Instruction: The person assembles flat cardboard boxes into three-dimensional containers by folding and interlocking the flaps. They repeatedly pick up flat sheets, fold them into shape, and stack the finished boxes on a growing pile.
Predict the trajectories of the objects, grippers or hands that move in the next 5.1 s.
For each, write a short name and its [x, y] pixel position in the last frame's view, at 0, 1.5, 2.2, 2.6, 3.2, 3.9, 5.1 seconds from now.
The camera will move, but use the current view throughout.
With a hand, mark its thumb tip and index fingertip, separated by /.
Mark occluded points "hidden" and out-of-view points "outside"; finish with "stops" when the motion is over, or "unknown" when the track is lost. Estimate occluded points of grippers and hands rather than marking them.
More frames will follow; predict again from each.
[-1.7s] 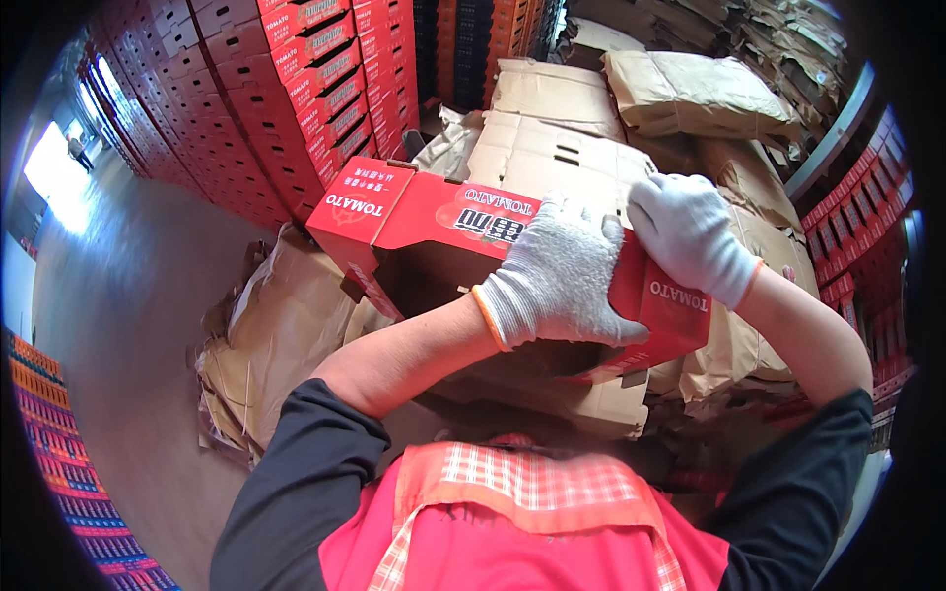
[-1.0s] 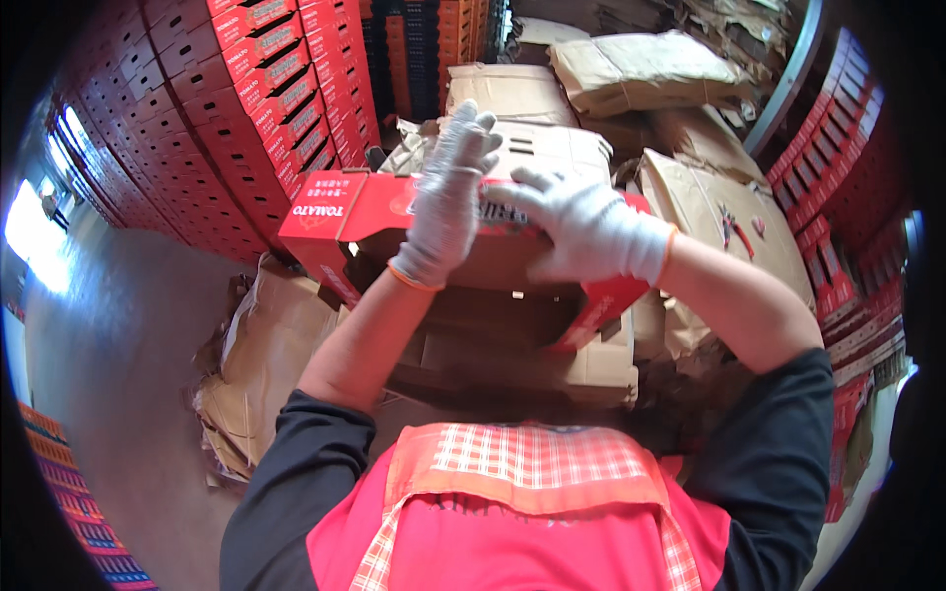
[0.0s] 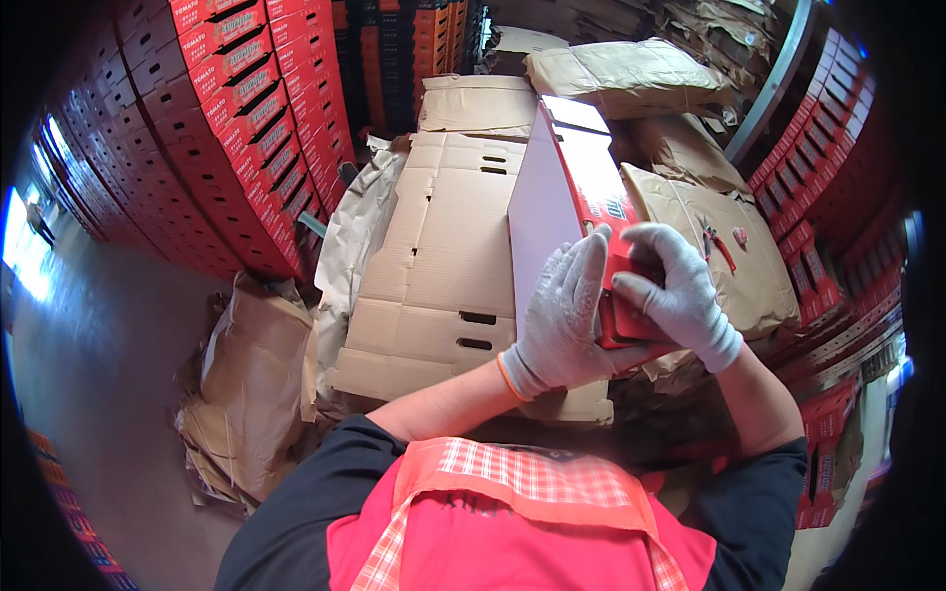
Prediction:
red cardboard tomato box: [573, 229] [612, 345] [702, 508] [707, 505] [714, 502] stops
red cardboard tomato box: [451, 266] [451, 266] [451, 266] [451, 266] [472, 269] [478, 286] [490, 303]
left hand: [643, 359]/[604, 236] [482, 487]/[509, 475] [605, 542]/[619, 538] [570, 535]/[598, 527] [359, 261]/[358, 259] [456, 295]/[434, 270] [423, 381]/[412, 368]
right hand: [616, 277]/[628, 242] [562, 457]/[579, 412] [638, 548]/[673, 533] [640, 539]/[674, 520] [553, 292]/[590, 291] [488, 317]/[517, 282] [577, 398]/[565, 372]

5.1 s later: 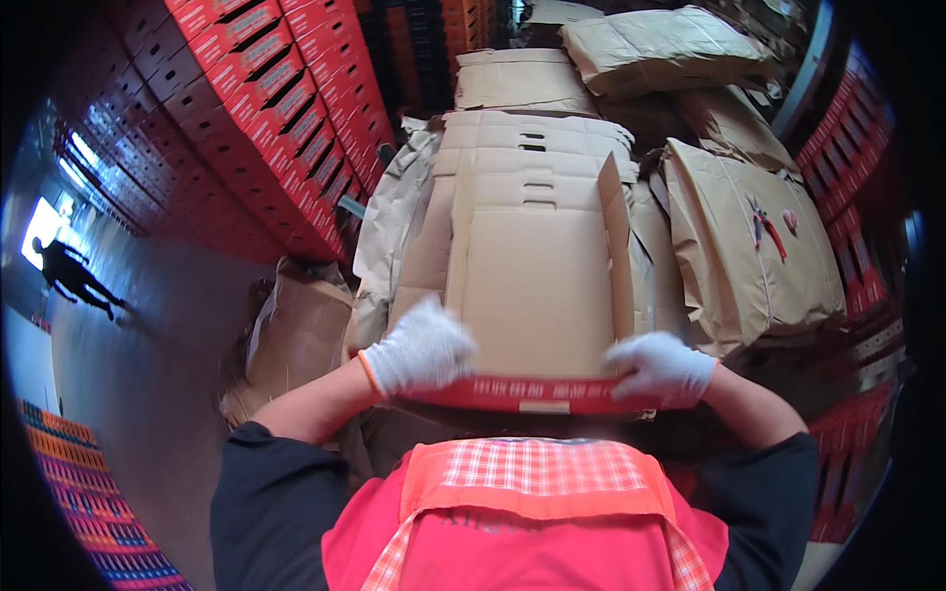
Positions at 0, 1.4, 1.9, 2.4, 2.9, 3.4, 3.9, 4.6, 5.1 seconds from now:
red cardboard tomato box: [535, 288] [461, 227] [483, 260] [475, 248] [541, 220] [580, 213] [580, 218] [513, 198] [522, 272]
left hand: [463, 372]/[452, 358] [591, 262]/[547, 195] [591, 293]/[544, 206] [470, 272]/[463, 209] [521, 383]/[538, 298] [636, 370]/[577, 248] [623, 395]/[611, 294] [589, 430]/[600, 356] [403, 326]/[435, 311]
right hand: [621, 392]/[609, 364] [582, 163]/[581, 123] [575, 164]/[599, 172] [518, 241]/[501, 171] [592, 305]/[580, 314] [599, 300]/[612, 252] [564, 282]/[563, 264] [508, 227]/[509, 207] [606, 382]/[582, 347]

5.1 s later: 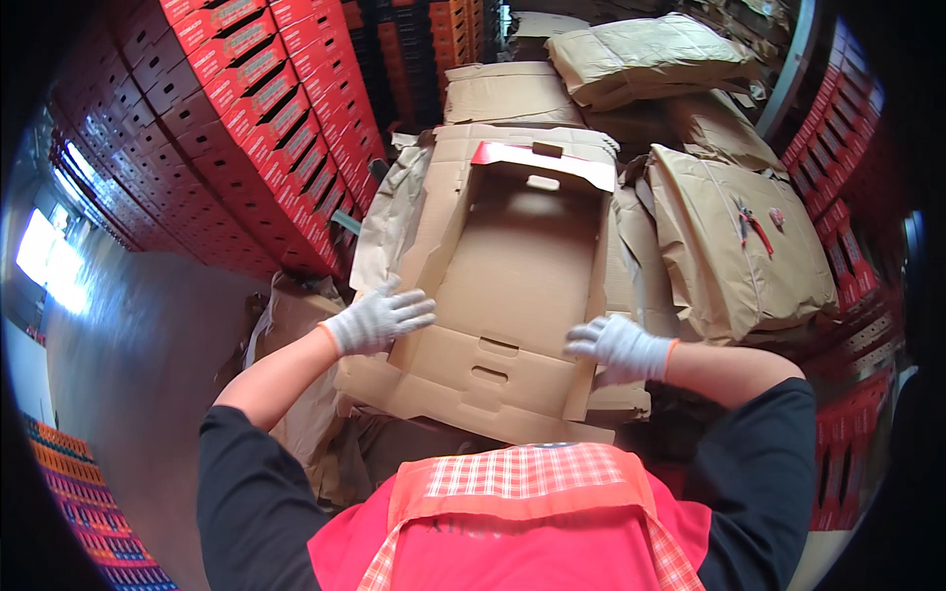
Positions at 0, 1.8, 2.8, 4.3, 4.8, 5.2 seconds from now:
red cardboard tomato box: [510, 281] [482, 278] [475, 282] [572, 248] [430, 295] [588, 346]
left hand: [395, 334]/[425, 319] [567, 409]/[574, 355] [592, 224]/[550, 138] [657, 405]/[634, 301] [393, 390]/[376, 352] [405, 366]/[434, 357]
right hand: [593, 382]/[568, 349] [561, 191]/[572, 162] [551, 216]/[559, 190] [556, 295]/[557, 284] [466, 381]/[455, 313] [542, 440]/[555, 395]

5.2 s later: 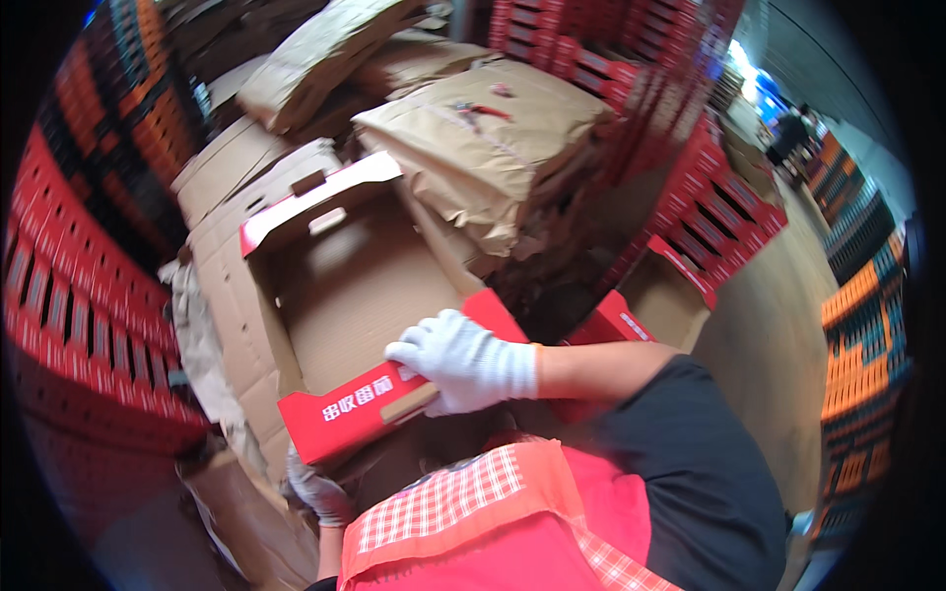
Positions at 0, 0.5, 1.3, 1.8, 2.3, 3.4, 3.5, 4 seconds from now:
red cardboard tomato box: [370, 303] [702, 270] [702, 283] [694, 287] [694, 286] [670, 277] stops
red cardboard tomato box: [236, 303] [236, 303] [236, 303] [236, 303] [236, 303] [236, 303] [236, 303] [293, 202]
left hand: [292, 443]/[306, 418] [630, 394]/[646, 375] [613, 407]/[636, 394] [578, 286]/[585, 293] [574, 294]/[579, 299] [233, 363]/[221, 361] [227, 363]/[217, 360] [206, 365]/[217, 360]
right hand: [431, 403]/[401, 362] [668, 359]/[694, 310] [641, 356]/[658, 325] [641, 356]/[659, 328] [642, 355]/[658, 329] [372, 275]/[389, 246] [366, 270]/[387, 239] [393, 240]/[395, 244]

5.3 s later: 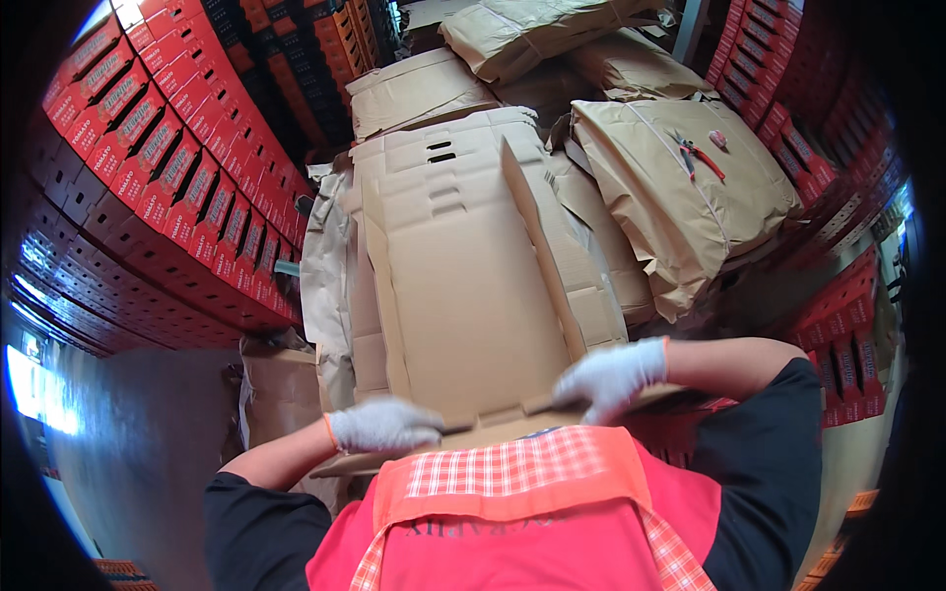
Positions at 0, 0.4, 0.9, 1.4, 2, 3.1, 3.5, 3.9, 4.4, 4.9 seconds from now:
red cardboard tomato box: [466, 295] [460, 265] [492, 215] [390, 285] [416, 262] [502, 196] [496, 172] [488, 185] [437, 216] [479, 296]
left hand: [438, 445]/[443, 426] [389, 324]/[363, 291] [445, 341]/[463, 332] [500, 341]/[447, 240] [530, 291]/[461, 218] [525, 323]/[497, 229] [579, 313]/[461, 200] [583, 328]/[523, 226] [541, 372]/[502, 286] [352, 363]/[359, 324]
right hand: [568, 426]/[553, 405] [541, 296]/[544, 251] [564, 210]/[545, 147] [442, 185]/[448, 150] [478, 163]/[504, 160] [565, 236]/[548, 228] [505, 238]/[525, 210] [436, 253]/[429, 239] [404, 218]/[419, 199] [581, 312]/[549, 301]

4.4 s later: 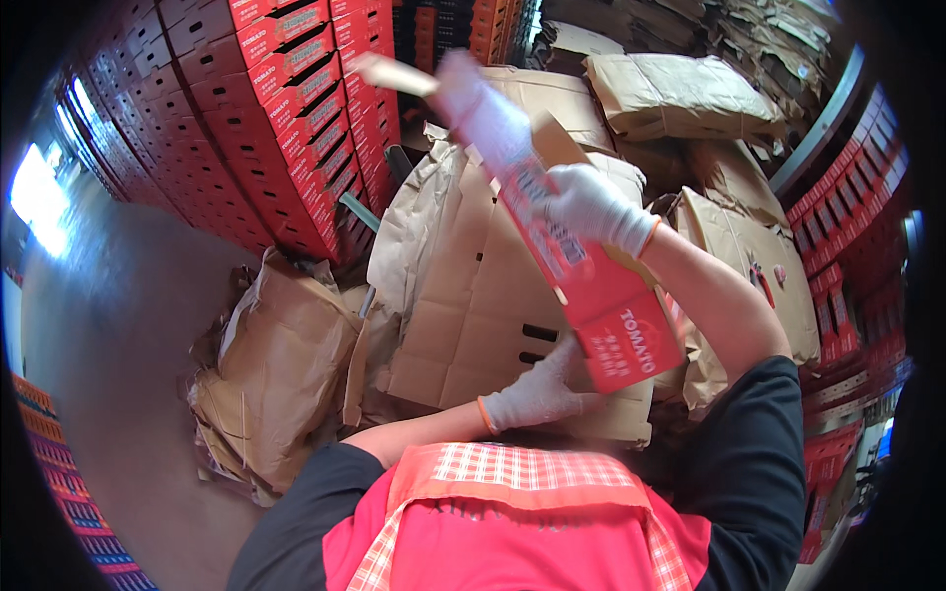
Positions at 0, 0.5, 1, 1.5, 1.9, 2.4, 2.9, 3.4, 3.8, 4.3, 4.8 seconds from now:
red cardboard tomato box: [554, 229] [541, 315] [570, 307] [556, 310] [589, 298] [506, 294] [519, 280] [513, 287] [550, 243] [654, 253] [635, 244]
left hand: [606, 402]/[603, 316] [409, 323]/[439, 290] [499, 323]/[471, 306] [468, 329]/[471, 291] [481, 336]/[491, 314] [569, 420]/[582, 376] [625, 341]/[605, 247] [634, 268]/[579, 157] [407, 315]/[429, 259] [663, 379]/[695, 290] [668, 401]/[643, 290]
right hand: [538, 217]/[553, 207] [624, 368]/[605, 346] [629, 342]/[644, 323] [619, 395]/[634, 352] [673, 327]/[668, 300] [623, 230]/[632, 200] [660, 234]/[670, 245] [579, 251]/[583, 223] [657, 227]/[649, 218] [748, 263]/[735, 251] [646, 294]/[650, 285]

